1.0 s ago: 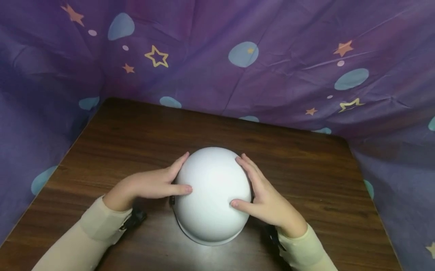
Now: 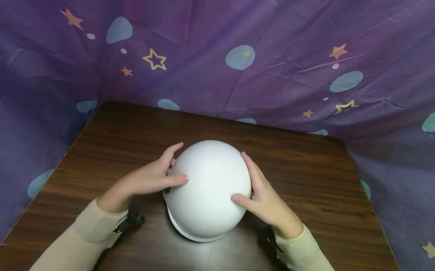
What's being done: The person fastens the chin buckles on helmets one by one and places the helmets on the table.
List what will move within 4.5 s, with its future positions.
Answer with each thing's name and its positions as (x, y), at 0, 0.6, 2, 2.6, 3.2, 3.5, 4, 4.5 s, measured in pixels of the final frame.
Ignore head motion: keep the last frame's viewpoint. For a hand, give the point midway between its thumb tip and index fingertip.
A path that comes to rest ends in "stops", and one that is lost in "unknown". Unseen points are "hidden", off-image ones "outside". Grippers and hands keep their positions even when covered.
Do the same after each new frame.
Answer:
white helmet with chin strap: (208, 190) (213, 183) (223, 181) (227, 182) (220, 183) stops
left hand: (192, 158) (197, 166) (213, 186) (220, 192) (223, 206) (225, 210) (227, 219) (230, 226)
right hand: (243, 172) (251, 168) (258, 166) (262, 162) (249, 169) (250, 169) (249, 169) (246, 172)

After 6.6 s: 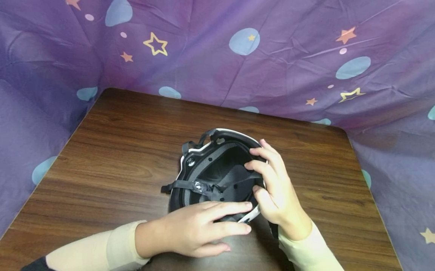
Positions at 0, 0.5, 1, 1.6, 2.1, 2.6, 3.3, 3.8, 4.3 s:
white helmet with chin strap: (218, 178) (221, 178) (215, 179) (215, 177) (216, 173) (219, 174) (230, 182) (225, 185) (231, 183)
left hand: (244, 236) (218, 186) (192, 138) (196, 146) (195, 143) (195, 141) (199, 144) (201, 154) (203, 157)
right hand: (259, 175) (260, 170) (259, 169) (256, 161) (260, 157) (263, 154) (267, 152) (257, 168) (200, 217)

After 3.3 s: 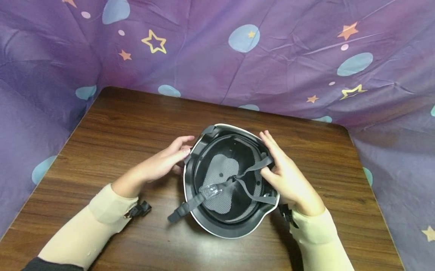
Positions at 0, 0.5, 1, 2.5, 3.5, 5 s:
left hand: (199, 143) (201, 153) (203, 156) (189, 137) (181, 135) (212, 173)
right hand: (268, 151) (257, 167) (200, 216) (197, 214) (246, 168) (236, 177)

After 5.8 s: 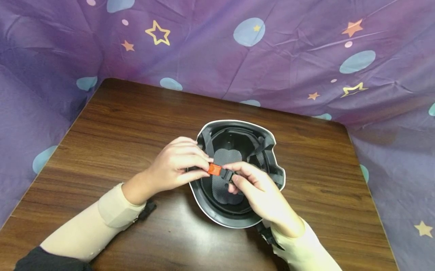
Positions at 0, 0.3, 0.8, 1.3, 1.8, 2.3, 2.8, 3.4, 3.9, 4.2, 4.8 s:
white helmet with chin strap: (236, 173) (236, 173) (236, 174) (237, 174) (236, 174) (232, 174) (232, 174) (229, 170) stops
left hand: (215, 173) (216, 174) (218, 178) (218, 177) (216, 175) (217, 169) (217, 157) (205, 138) (206, 140) (202, 144) (207, 142)
right hand: (234, 173) (232, 174) (230, 175) (229, 174) (232, 173) (253, 158) (250, 155) (245, 153) (245, 153) (244, 153) (228, 183)

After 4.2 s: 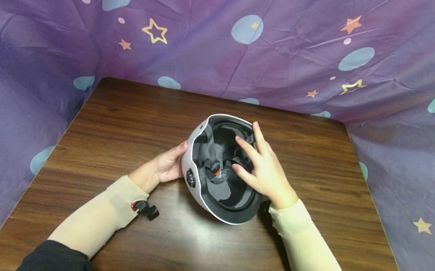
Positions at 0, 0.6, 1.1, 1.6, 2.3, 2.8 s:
left hand: (200, 143) (206, 141) (211, 144) (211, 142) (206, 138) (202, 136)
right hand: (242, 152) (226, 183) (219, 197) (220, 198) (229, 188) (239, 178)

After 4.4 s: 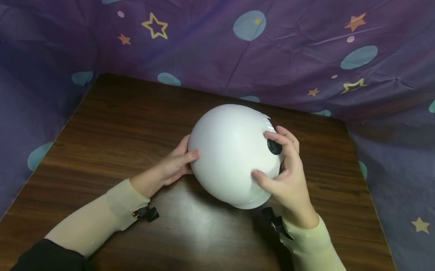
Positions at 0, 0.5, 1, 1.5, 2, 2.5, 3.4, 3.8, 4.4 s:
white helmet with chin strap: (235, 156) (233, 153) (231, 152) (231, 154) (230, 155) (229, 158) (226, 158) (226, 159) (225, 162)
right hand: (263, 153) (262, 155) (258, 157) (260, 159) (260, 159) (261, 160) (258, 161) (257, 162) (256, 165)

